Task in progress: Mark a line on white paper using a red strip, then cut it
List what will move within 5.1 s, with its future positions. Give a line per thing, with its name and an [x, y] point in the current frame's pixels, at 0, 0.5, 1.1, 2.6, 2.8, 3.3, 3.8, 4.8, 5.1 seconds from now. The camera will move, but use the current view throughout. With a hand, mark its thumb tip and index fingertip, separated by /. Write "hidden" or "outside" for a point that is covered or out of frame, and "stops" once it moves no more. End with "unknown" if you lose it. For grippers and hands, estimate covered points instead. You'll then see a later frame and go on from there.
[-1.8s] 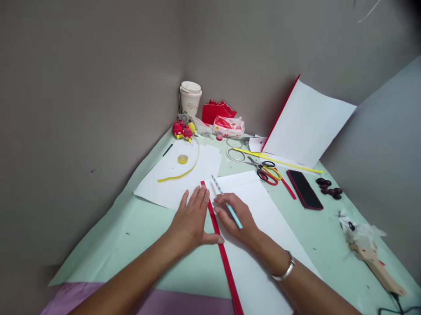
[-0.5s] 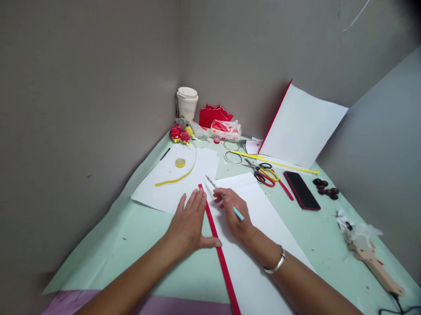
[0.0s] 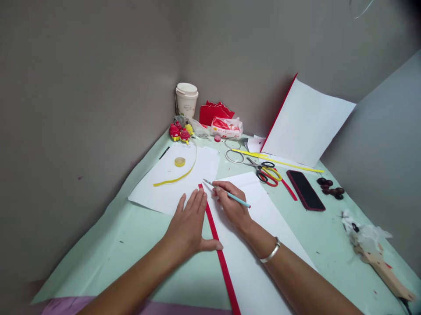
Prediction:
light blue craft knife: [228, 194] [228, 194] [227, 195] [227, 199] [226, 199] [227, 200] [227, 202] [228, 205] [229, 207]
right hand: [218, 188]/[213, 184] [217, 189]/[212, 188] [217, 189]/[210, 189] [217, 193]/[209, 193] [217, 193]/[209, 193] [218, 194]/[210, 196] [219, 196]/[210, 198] [219, 199]/[211, 200] [220, 201]/[211, 201]

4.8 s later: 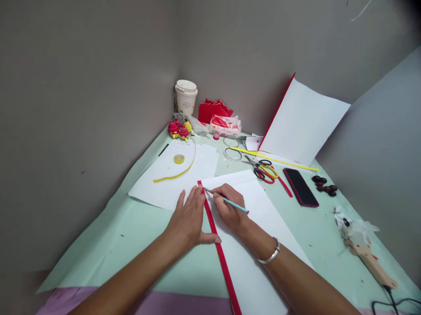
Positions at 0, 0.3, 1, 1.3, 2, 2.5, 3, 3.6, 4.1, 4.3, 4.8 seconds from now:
light blue craft knife: [226, 200] [227, 203] [228, 206] [229, 208] [231, 213] [233, 217] [235, 226] [239, 235] [242, 244] [244, 248] [249, 257]
long red strip: [218, 246] [219, 247] [220, 249] [220, 250] [220, 249] [221, 249] [221, 250] [221, 251] [223, 254] stops
right hand: [218, 195]/[210, 195] [218, 196]/[210, 197] [219, 200]/[211, 200] [220, 202]/[212, 202] [223, 207]/[214, 207] [225, 211]/[216, 212] [227, 218]/[217, 217] [229, 226]/[219, 227] [231, 233]/[222, 232] [233, 236]/[223, 235] [238, 245]/[226, 245]

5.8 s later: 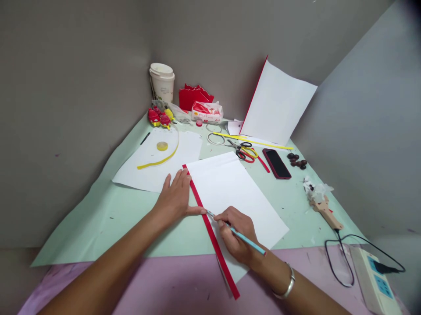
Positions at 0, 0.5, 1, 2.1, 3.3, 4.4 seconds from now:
light blue craft knife: [235, 231] [239, 239] [243, 246] [242, 265] [236, 273] [235, 271]
left hand: [205, 212]/[193, 177] [205, 211]/[192, 176] [204, 211]/[193, 178] [206, 210]/[194, 176] [205, 210]/[194, 176] [206, 210]/[203, 213]
right hand: [225, 223]/[214, 222] [228, 229]/[217, 229] [231, 237]/[220, 236] [230, 257]/[219, 250] [226, 261]/[216, 261] [226, 259]/[216, 260]

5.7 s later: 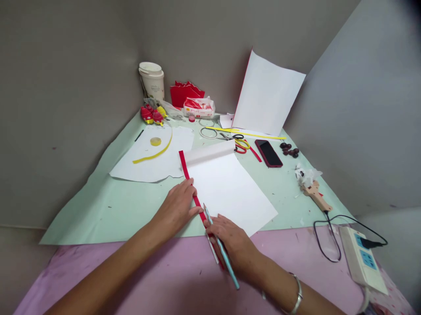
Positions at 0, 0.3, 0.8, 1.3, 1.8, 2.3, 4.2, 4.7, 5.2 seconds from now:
light blue craft knife: [221, 246] [216, 236] [208, 216] [209, 217] [209, 217] [209, 218] [212, 217] [222, 207] [219, 204]
long red strip: [199, 207] [198, 203] [194, 190] [195, 192] stops
white paper sheet: [224, 192] [223, 188] [218, 176] stops
left hand: [201, 208]/[197, 201] [200, 200]/[195, 194] [196, 188]/[192, 180] [196, 188]/[191, 183] [196, 188]/[193, 180] [196, 191]/[193, 182] [201, 203]/[198, 176] unknown
right hand: [215, 239]/[205, 237] [212, 234]/[202, 227] [208, 216]/[195, 208] [205, 215]/[195, 209] [205, 216]/[194, 208] [206, 216]/[195, 209] [206, 217]/[196, 207] [213, 202]/[204, 193] [210, 197]/[202, 194]

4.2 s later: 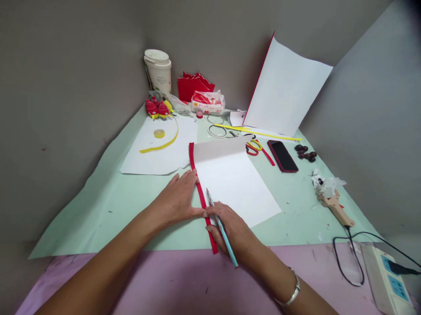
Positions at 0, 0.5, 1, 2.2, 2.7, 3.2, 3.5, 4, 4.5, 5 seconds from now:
light blue craft knife: [222, 228] [234, 220] [231, 215] [237, 236] [241, 246] [245, 259] [249, 266] [252, 274] [230, 271] [228, 269]
right hand: [214, 227]/[205, 216] [225, 214]/[213, 202] [220, 206]/[212, 202] [225, 224]/[214, 220] [227, 233]/[216, 230] [232, 243]/[219, 240] [232, 249]/[221, 249] [237, 256]/[224, 250] [218, 259]/[213, 259] [219, 258]/[212, 259]

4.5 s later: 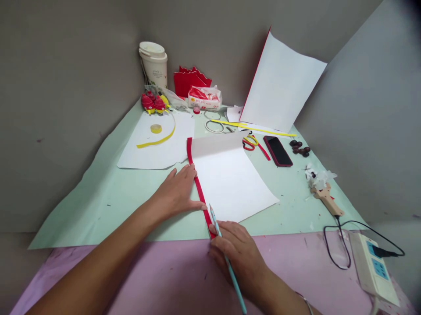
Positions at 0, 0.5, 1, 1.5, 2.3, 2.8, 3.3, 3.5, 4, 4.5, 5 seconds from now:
light blue craft knife: [227, 258] [225, 257] [224, 258] [224, 258] [242, 255] [244, 252] [243, 251] [242, 252] [245, 260] [251, 274] [255, 283]
left hand: [207, 208]/[201, 175] [206, 207]/[200, 176] [205, 205]/[203, 195] [209, 216]/[207, 201] [209, 227]/[206, 195] [212, 227]/[209, 196] [212, 227]/[208, 196] stops
right hand: [215, 248]/[211, 247] [216, 247]/[209, 248] [218, 248]/[209, 249] [219, 249]/[209, 251] [233, 257]/[219, 233] [232, 241]/[218, 230] [230, 240]/[216, 229] [230, 240]/[216, 229] [231, 245]/[218, 236] [235, 257]/[222, 248] [238, 262]/[224, 255]

